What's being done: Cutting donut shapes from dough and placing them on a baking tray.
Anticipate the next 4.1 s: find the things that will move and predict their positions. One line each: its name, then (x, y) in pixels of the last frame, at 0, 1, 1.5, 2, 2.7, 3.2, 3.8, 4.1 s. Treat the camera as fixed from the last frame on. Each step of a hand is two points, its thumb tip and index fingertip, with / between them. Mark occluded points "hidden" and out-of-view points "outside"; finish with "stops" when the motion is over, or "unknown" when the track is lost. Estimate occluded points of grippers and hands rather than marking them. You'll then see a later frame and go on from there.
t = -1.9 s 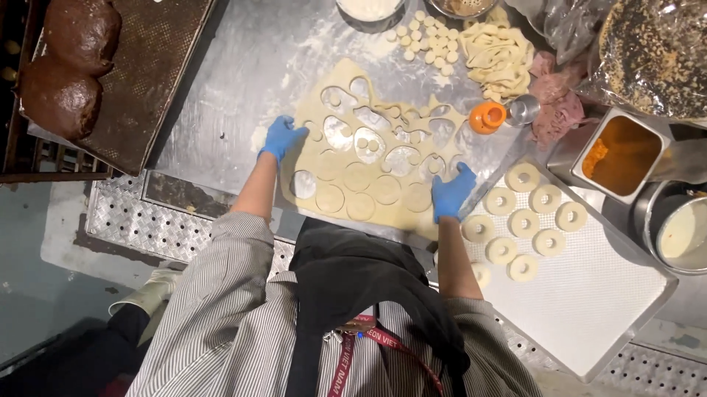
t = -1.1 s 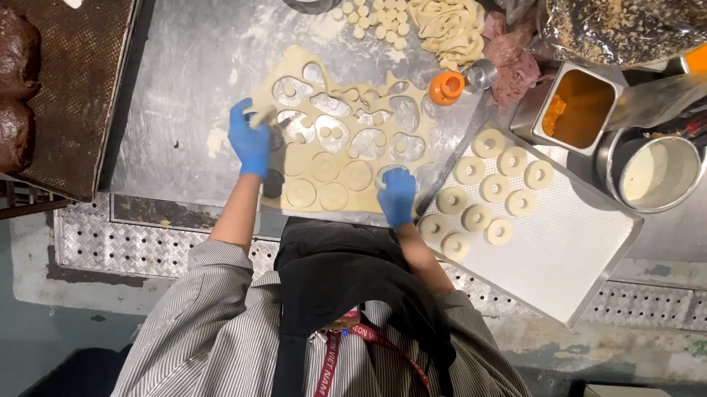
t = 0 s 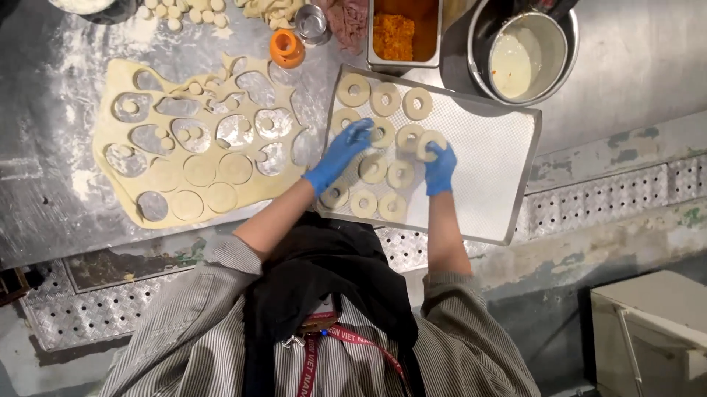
raw dough ring: (431, 146) (447, 112) stops
raw dough ring: (379, 133) (389, 205) stops
raw dough ring: (234, 168) (234, 168) (232, 162) (404, 141) (438, 143) stops
raw dough ring: (200, 170) (200, 170) (200, 170) (201, 167) (413, 154) (433, 171) stops
left hand: (368, 142)/(371, 123) (172, 158)/(171, 150) (186, 172)/(176, 158) (199, 162)/(202, 159) (396, 134)/(402, 128) (131, 135)/(127, 126) (124, 170)/(119, 167) (126, 169)/(121, 170)
right hand: (431, 145)/(433, 133) (228, 152)/(221, 144) (235, 175)/(226, 165) (403, 147)/(405, 138) (419, 151)/(422, 136) (433, 161)/(444, 155) (199, 179)/(189, 176) (189, 194)/(185, 178)

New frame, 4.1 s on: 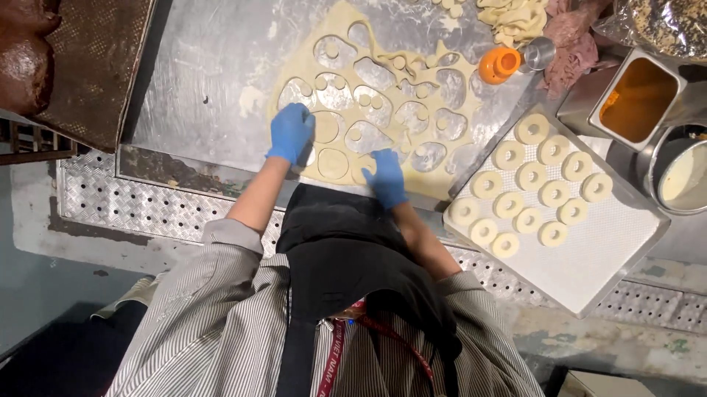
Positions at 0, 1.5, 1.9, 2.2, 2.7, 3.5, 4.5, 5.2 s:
raw dough ring: (325, 127) (279, 129) (342, 127) (394, 130) (545, 220) (620, 206) stops
raw dough ring: (333, 163) (338, 159) (555, 218) (538, 250) (537, 253) (535, 258) (535, 258) hidden
left hand: (313, 118)/(306, 117) (261, 126)/(276, 116) (331, 120)/(348, 114) (390, 121)/(405, 117) (578, 218)/(579, 214) (490, 166)/(488, 156) (478, 150)/(475, 140) (509, 172)/(513, 168)
right hand: (363, 169)/(371, 154) (346, 158)/(342, 147) (550, 216)/(554, 211) (544, 251)/(544, 244) (577, 240)/(580, 225) (562, 242)/(582, 240) (586, 216)/(601, 216) (571, 211)/(586, 206)

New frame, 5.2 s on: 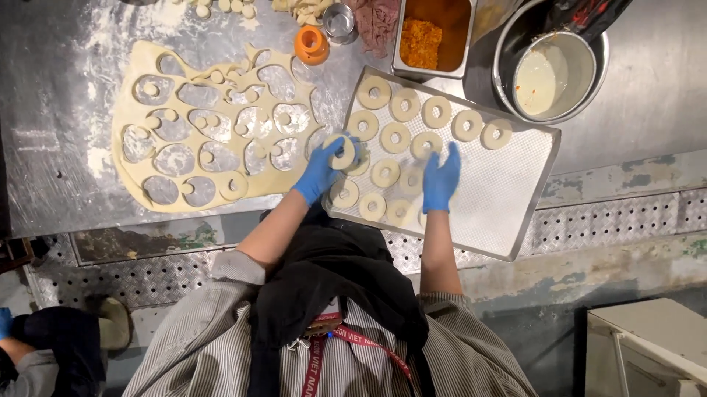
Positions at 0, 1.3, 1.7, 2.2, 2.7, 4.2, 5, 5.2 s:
raw dough ring: (232, 185) (232, 185) (232, 185) (205, 172) (224, 186) (245, 143) (482, 171) (482, 171)
raw dough ring: (341, 152) (357, 187) stops
left hand: (339, 141)/(349, 135) (150, 167)/(149, 160) (215, 193)/(208, 181) (199, 174)/(197, 163) (175, 170)/(169, 160) (215, 131)/(240, 127) (329, 153)/(323, 145) (339, 146)/(336, 145)
right hand: (428, 156)/(442, 146) (325, 136)/(326, 127) (235, 186)/(225, 166) (191, 181)/(193, 171) (198, 195)/(204, 190) (215, 160)/(211, 147) (502, 181)/(528, 182) (510, 245)/(526, 254)

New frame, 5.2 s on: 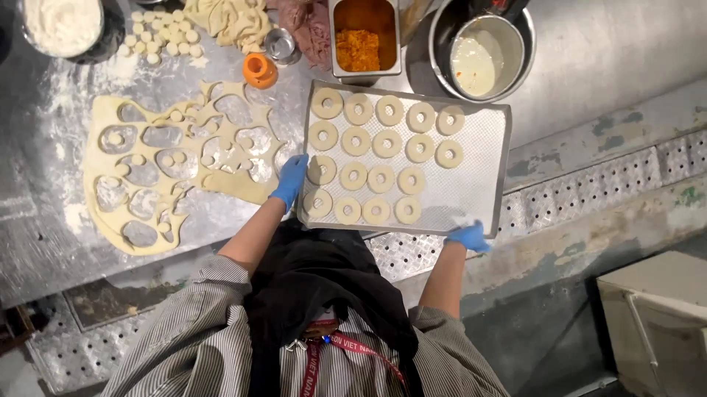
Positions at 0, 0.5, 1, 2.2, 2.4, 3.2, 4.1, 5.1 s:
perforated baking tray: (404, 160) (410, 226) (444, 334) outside outside outside hidden hidden
cut-out dough sheet: (179, 157) (179, 157) (179, 157) (179, 157) (179, 157) (179, 157) (179, 157) (120, 111)
left hand: (308, 155)/(306, 156) (331, 173)/(333, 172) (383, 259)/(408, 256) outside outside outside (113, 230)/(121, 222) (69, 144)/(35, 127)
right hand: (490, 219)/(508, 225) (437, 314)/(447, 308) outside outside outside outside (295, 229)/(296, 219) (96, 120)/(70, 94)

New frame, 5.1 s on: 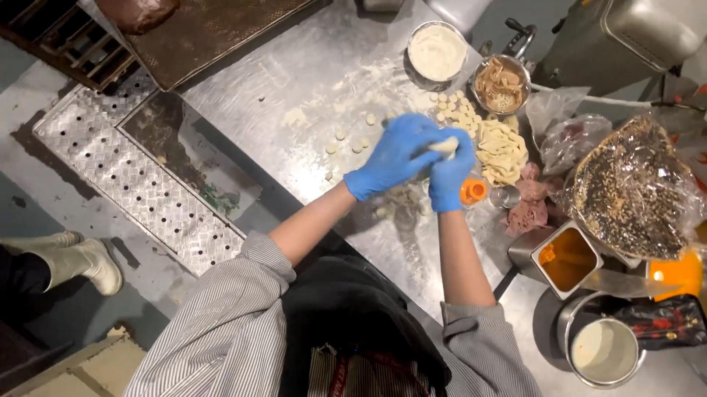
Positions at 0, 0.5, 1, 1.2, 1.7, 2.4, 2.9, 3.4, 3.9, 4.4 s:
cut-out dough sheet: (433, 146) (442, 42) (342, 61) (320, 66) stops
orange donut cutter: (473, 191) (473, 191) (431, 169) (443, 181) (470, 193) stops
bunch of small dough rounds: (359, 149) (359, 149) (359, 149) (359, 149) (399, 135) (443, 123) (464, 115) (442, 105) (447, 117) (447, 117)
left hand: (433, 153)/(434, 130) (471, 39)/outside unknown
right hand: (436, 146)/(451, 129) outside (435, 143)/(450, 127) (444, 187)/(453, 180) (375, 206)/(420, 193) (485, 133)/(515, 121) (483, 139)/(506, 133) (453, 108)/(452, 103) (417, 74)/(416, 66) (402, 190)/(418, 183)

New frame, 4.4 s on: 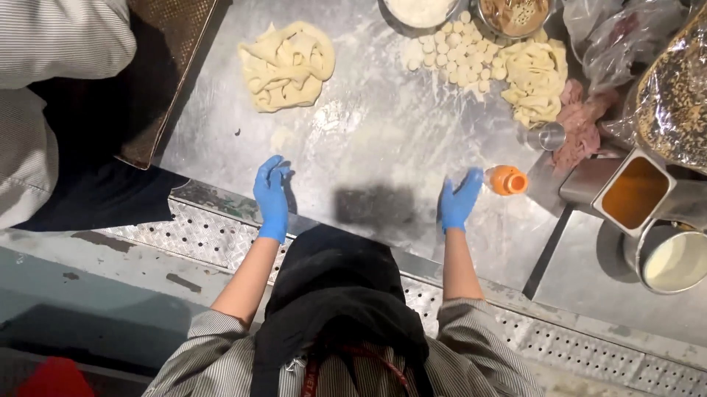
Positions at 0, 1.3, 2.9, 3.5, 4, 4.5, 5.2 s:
left hand: (277, 169)/(278, 157) (390, 186)/(391, 179) outside outside outside outside outside
right hand: (433, 178)/(449, 164) (462, 171)/(482, 156) (326, 293)/(321, 278) outside outside outside outside

